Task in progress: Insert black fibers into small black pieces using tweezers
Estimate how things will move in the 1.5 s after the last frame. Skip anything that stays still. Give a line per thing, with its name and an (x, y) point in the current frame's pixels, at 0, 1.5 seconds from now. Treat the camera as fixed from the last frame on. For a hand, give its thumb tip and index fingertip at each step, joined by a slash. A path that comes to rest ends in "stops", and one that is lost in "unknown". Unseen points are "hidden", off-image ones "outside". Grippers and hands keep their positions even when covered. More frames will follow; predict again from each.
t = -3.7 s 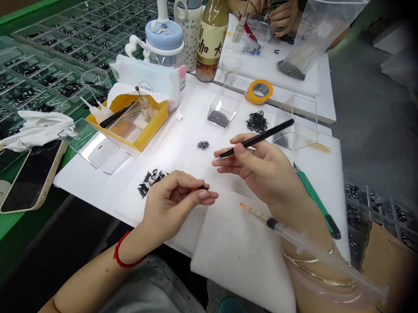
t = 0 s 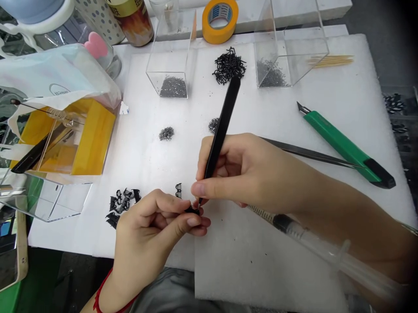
black tweezers: (219, 138) (238, 131)
left hand: (197, 211)/(188, 212) (192, 208)/(188, 203)
right hand: (197, 194)/(205, 185) (209, 193)/(217, 189)

